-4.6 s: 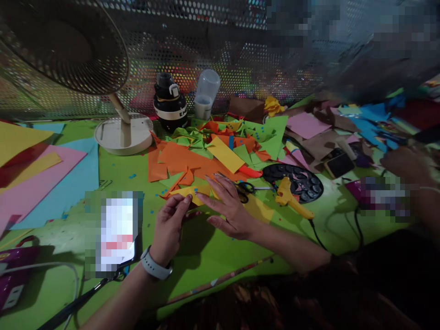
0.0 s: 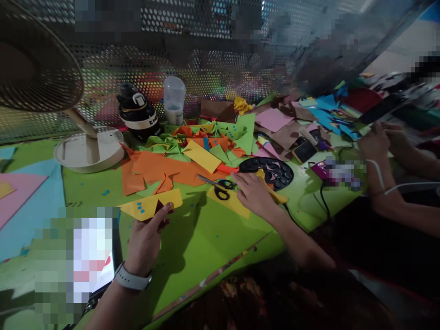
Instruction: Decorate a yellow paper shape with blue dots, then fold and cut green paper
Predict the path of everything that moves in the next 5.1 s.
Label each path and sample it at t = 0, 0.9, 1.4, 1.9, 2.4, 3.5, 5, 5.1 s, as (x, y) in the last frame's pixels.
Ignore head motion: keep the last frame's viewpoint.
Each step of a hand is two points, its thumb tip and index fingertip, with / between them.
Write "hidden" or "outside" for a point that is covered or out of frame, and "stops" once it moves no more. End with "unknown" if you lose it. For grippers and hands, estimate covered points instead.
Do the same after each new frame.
yellow hot glue gun: (269, 188) (269, 188) (269, 188) (269, 188) (269, 188) (262, 186) (204, 200) (204, 200)
left hand: (173, 207)/(165, 204) (163, 204)/(156, 201) (165, 205)/(159, 202) (166, 204)/(160, 200) (167, 205)/(162, 202) (172, 208)/(168, 204) (177, 212)/(175, 211) (177, 213)/(176, 209)
right hand: (239, 189)/(230, 175) (255, 187)/(260, 172) (254, 186)/(261, 169) (220, 196)/(217, 187) (190, 236)/(191, 205) (266, 195)/(266, 177) (203, 214)/(199, 210) (202, 213)/(199, 209)

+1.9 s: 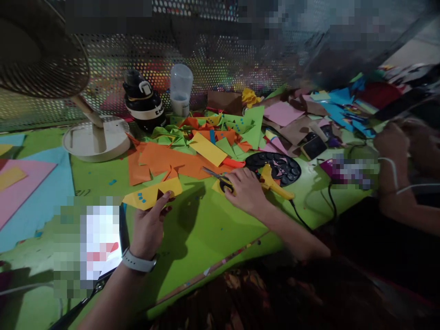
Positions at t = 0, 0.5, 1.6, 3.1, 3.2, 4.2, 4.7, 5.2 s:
yellow paper shape with blue dots: (153, 194) (155, 194) (161, 195) (162, 201) stops
yellow hot glue gun: (272, 182) (272, 182) (269, 180) (210, 191) (210, 191) (211, 191) (211, 191) (226, 198)
left hand: (172, 194)/(166, 190) (173, 195)/(168, 192) (179, 198)/(173, 194) (183, 202)/(181, 201) (183, 203)/(182, 200) (185, 205)/(181, 200) (184, 204)/(182, 199) (181, 204)/(180, 199)
right hand: (225, 188)/(223, 180) (195, 226)/(196, 197) (272, 190)/(273, 171) (209, 205)/(205, 202) (208, 205)/(205, 201) (208, 205)/(204, 202) (209, 204)/(203, 200) (232, 205)/(224, 197)

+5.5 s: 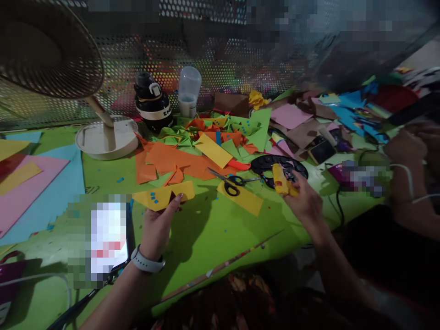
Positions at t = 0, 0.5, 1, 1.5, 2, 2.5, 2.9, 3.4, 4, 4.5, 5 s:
yellow paper shape with blue dots: (164, 195) (163, 195) (166, 195) (169, 195) (178, 202) (178, 203) (178, 202) (177, 202) (180, 203) (178, 208) (185, 203)
yellow hot glue gun: (282, 182) (273, 186) (277, 188) stops
left hand: (181, 198)/(177, 194) (180, 199)/(176, 194) (182, 199)/(178, 194) (184, 200)/(181, 196) (194, 206)/(192, 206) (195, 207)/(194, 208) (195, 207)/(194, 207) (192, 205)/(193, 204) (194, 206)/(194, 206) (198, 208)/(193, 204) (206, 220)/(203, 203)
right hand: (281, 189)/(292, 171) (269, 196)/(271, 177) (240, 216)/(241, 181) (218, 230)/(214, 196) (218, 213)/(202, 190) (206, 218)/(193, 194) (203, 220)/(192, 195) (201, 224)/(190, 196) (206, 204)/(197, 187) (204, 207)/(204, 176) (207, 204)/(211, 172)

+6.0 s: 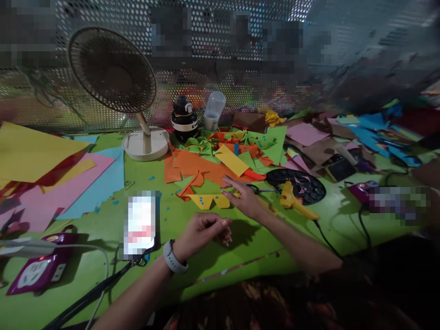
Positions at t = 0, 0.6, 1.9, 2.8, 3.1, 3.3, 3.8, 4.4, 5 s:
yellow paper shape with blue dots: (209, 201) (209, 201) (204, 201) (213, 214) (212, 212) (212, 212) (210, 210) (197, 199) (199, 199)
left hand: (231, 220)/(230, 236) (239, 234)/(230, 245) (219, 209)/(215, 209) (227, 221)/(228, 219) (227, 219)/(227, 216) (226, 218)/(227, 215) (225, 216)/(225, 218) (214, 202)/(211, 202) (216, 204)/(212, 202)
right hand: (225, 192)/(220, 179) (234, 199)/(230, 179) (285, 199)/(291, 186) (191, 199)/(186, 184) (184, 203)/(178, 189) (182, 205)/(177, 190) (189, 180)/(183, 178) (241, 191)/(220, 189) (262, 198)/(257, 185)

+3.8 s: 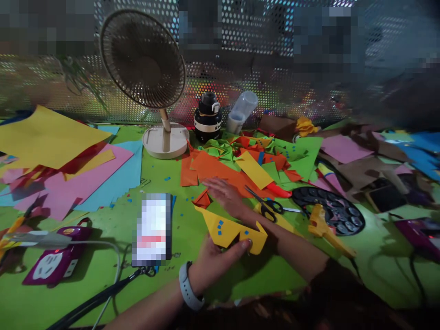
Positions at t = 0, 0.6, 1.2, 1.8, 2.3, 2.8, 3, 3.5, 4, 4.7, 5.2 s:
yellow paper shape with blue dots: (231, 230) (216, 212) (217, 212) (219, 212) (218, 212) (213, 209) (212, 210) (214, 212) stops
yellow hot glue gun: (324, 229) (324, 229) (324, 229) (323, 220) (341, 222) (276, 220) (266, 222) (266, 225) stops
left hand: (251, 242)/(248, 242) (236, 220)/(231, 218) (237, 221)/(231, 217) (238, 223)/(231, 217) (235, 221)/(231, 218) (231, 216)/(227, 215) (233, 218)/(229, 215) (235, 220)/(231, 217) (235, 221)/(231, 221) stops
right hand: (209, 189)/(201, 183) (273, 215)/(246, 207) (293, 225)/(287, 206) (323, 232)/(342, 207) (334, 226)/(376, 211) (274, 230)/(293, 191) (267, 233)/(284, 194) (265, 236)/(282, 195) stops

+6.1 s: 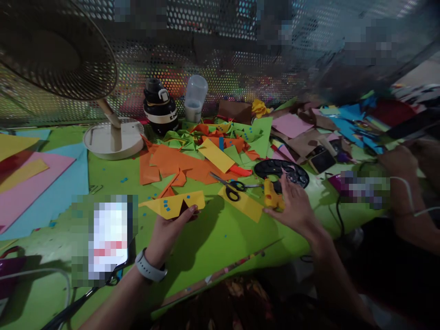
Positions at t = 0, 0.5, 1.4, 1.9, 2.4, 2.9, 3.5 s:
right hand: (265, 206)/(285, 174) (223, 216)/(200, 194) (199, 241)/(189, 201) (198, 241)/(190, 201) (202, 235)/(191, 200) (207, 226)/(194, 201) (207, 224)/(196, 203)

